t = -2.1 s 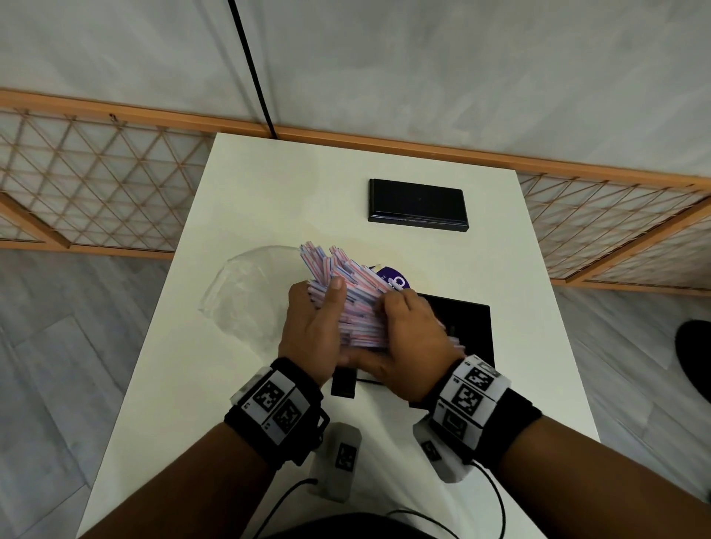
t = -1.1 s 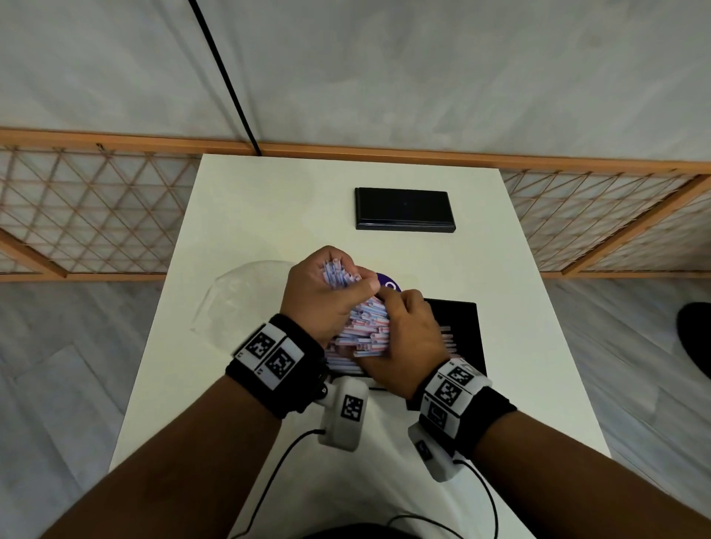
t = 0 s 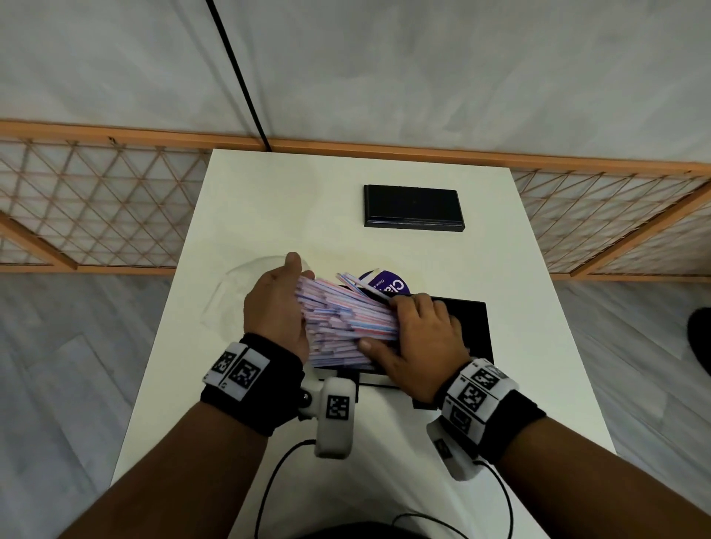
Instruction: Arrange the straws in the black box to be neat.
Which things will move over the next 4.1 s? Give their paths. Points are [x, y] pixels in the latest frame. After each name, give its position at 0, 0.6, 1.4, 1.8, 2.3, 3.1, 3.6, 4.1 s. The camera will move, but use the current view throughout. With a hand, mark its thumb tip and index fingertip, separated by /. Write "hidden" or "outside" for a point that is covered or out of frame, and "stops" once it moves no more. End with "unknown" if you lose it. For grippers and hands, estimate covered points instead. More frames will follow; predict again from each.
bundle of pink and blue striped straws: [353, 320] [367, 322] [366, 321] [368, 319] stops
left hand: [291, 253]/[305, 264] [309, 271]/[333, 278] [335, 277]/[320, 283] [337, 283]/[321, 288] [357, 298]/[321, 294] [351, 291]/[322, 296] [332, 295]/[314, 301] [341, 297]/[319, 299]
right hand: [365, 342]/[391, 309] [388, 383]/[400, 342] [361, 381]/[385, 337] [369, 372]/[387, 363] [360, 364]/[355, 351] [358, 392]/[367, 367] [371, 396]/[397, 362] [366, 392]/[381, 336]

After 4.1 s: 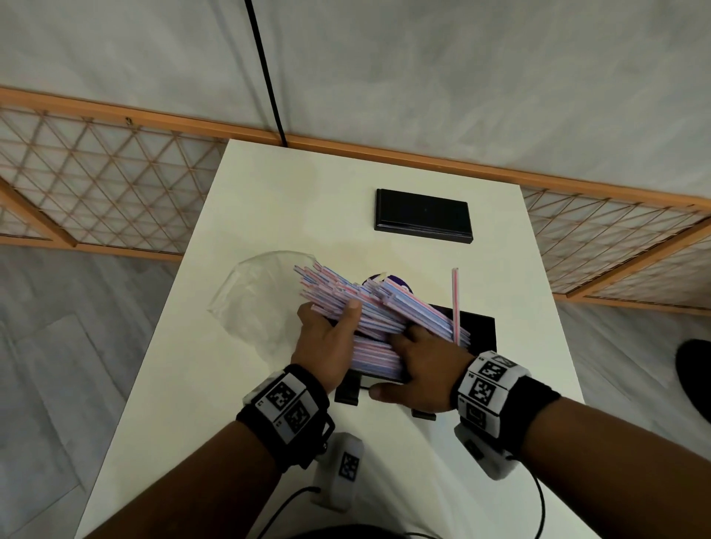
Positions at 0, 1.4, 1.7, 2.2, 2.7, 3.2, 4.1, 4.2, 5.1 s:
bundle of pink and blue striped straws: [375, 317] [388, 334] [385, 331] [375, 327] [373, 329] [373, 328] [381, 325] [376, 327] [387, 336]
single pink striped straw: [455, 303] [470, 315] [467, 310] hidden hidden hidden hidden hidden hidden
left hand: [353, 297]/[329, 297] [325, 270]/[325, 297] [321, 267]/[319, 290] [317, 261]/[327, 287] [340, 271]/[337, 270] [340, 288]/[341, 281] [312, 255]/[332, 274] [321, 257]/[331, 272] [369, 294]/[359, 281]
right hand: [370, 393]/[387, 340] [455, 313]/[460, 312] [437, 294]/[440, 303] [402, 370]/[412, 333] [376, 364]/[396, 312] [353, 349]/[377, 318] [360, 348]/[382, 315] [357, 351]/[380, 314] [373, 363]/[405, 319]

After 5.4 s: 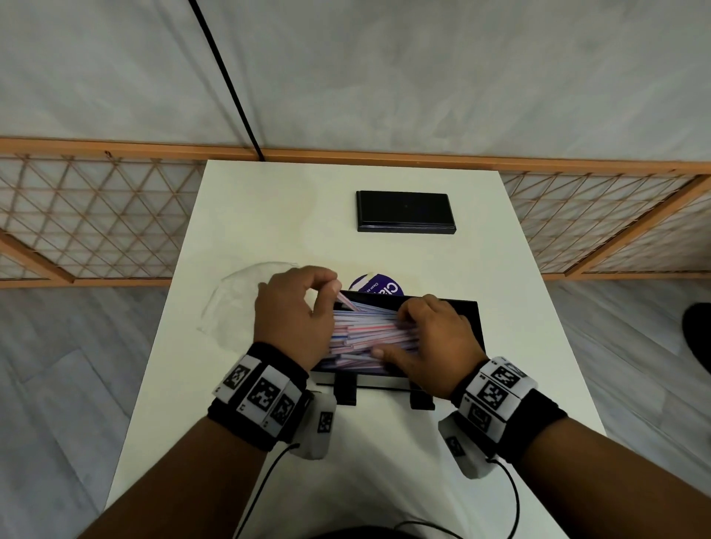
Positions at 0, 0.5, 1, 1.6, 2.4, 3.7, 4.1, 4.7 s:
bundle of pink and blue striped straws: [375, 337] [377, 340] [379, 339] [367, 338] [379, 346] hidden [392, 346] [375, 338]
single pale striped straw: [348, 302] [380, 305] hidden hidden hidden hidden hidden hidden
left hand: [336, 282]/[340, 281] [348, 286]/[349, 281] [339, 298]/[319, 297] [311, 284]/[321, 292] [353, 278]/[342, 264] unknown
right hand: [372, 353]/[397, 325] [388, 324]/[397, 315] [386, 368]/[402, 327] [355, 361]/[373, 321] [372, 399]/[388, 325] [393, 398]/[385, 326] [385, 397]/[389, 311] [348, 355]/[379, 320]

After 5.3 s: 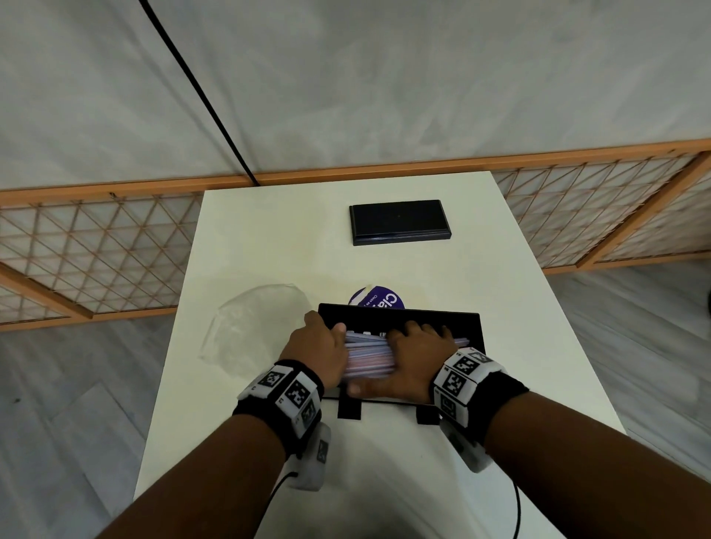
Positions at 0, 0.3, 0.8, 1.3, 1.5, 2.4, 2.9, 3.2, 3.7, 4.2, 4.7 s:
bundle of pink and blue striped straws: [374, 356] [373, 356] [379, 353] [396, 358] [398, 360] [396, 389] stops
open black box: [399, 355] [399, 355] [399, 355] [399, 355] [398, 356] [396, 380] stops
left hand: [340, 321]/[321, 331] [323, 305]/[318, 319] [335, 303]/[305, 288] [398, 387]/[386, 334] [380, 410]/[382, 347] [387, 429]/[378, 372] [388, 429]/[376, 374] [387, 428]/[376, 375] [387, 429]/[376, 377] [387, 431]/[378, 375] [386, 431]/[377, 383]
right hand: [352, 389]/[385, 340] [357, 390]/[382, 338] [369, 379]/[402, 341] [395, 416]/[399, 349] [406, 417]/[393, 354] [402, 438]/[401, 376] [403, 437]/[402, 383] [404, 439]/[403, 382] [405, 442]/[402, 384] [403, 443]/[401, 390] [402, 440]/[403, 392]

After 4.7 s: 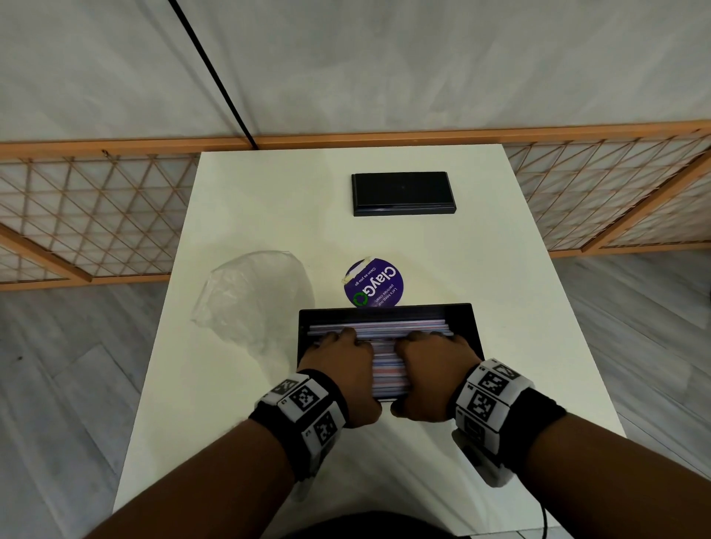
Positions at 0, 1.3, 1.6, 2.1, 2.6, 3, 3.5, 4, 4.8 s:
left hand: [377, 401]/[370, 354] [375, 400]/[370, 361] [376, 397]/[373, 364] [375, 399]/[374, 366] [377, 399]/[373, 363] [373, 398]/[374, 363] [376, 400]/[373, 364] stops
right hand: [392, 410]/[396, 364] [394, 407]/[398, 370] [394, 404]/[393, 365] [396, 406]/[401, 378] [396, 402]/[394, 365] [398, 401]/[396, 371] [398, 404]/[400, 380] stops

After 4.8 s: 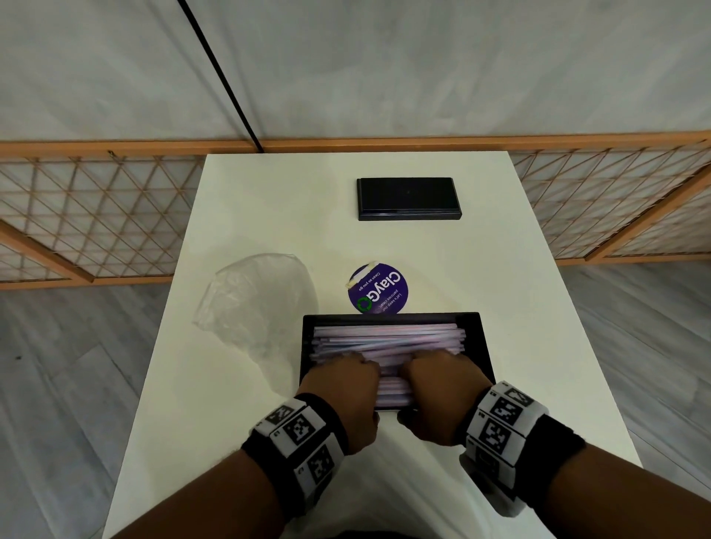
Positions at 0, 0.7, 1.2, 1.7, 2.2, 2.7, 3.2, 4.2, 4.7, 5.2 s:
bundle of pink and blue striped straws: [391, 358] [391, 359] [390, 358] [393, 357] [393, 356] [392, 354] [389, 359] [397, 325] [393, 327] [392, 331]
open black box: [397, 360] [397, 360] [397, 360] [397, 360] [397, 360] [397, 360] [402, 361] [399, 348] [390, 333] [393, 333]
left hand: [378, 406]/[375, 375] [380, 410]/[377, 379] [379, 409]/[377, 378] [381, 418]/[377, 389] [376, 407]/[375, 385] [388, 409]/[374, 392] [363, 374]/[317, 301] [313, 268]/[349, 297] [334, 299]/[322, 299] [319, 305]/[316, 305]
right hand: [402, 412]/[405, 388] [400, 411]/[404, 389] [396, 411]/[400, 386] [402, 421]/[409, 400] [418, 421]/[421, 402] [410, 415]/[415, 405] [361, 436]/[369, 344] [492, 327]/[501, 348] [467, 324]/[473, 348] [460, 403]/[445, 391]

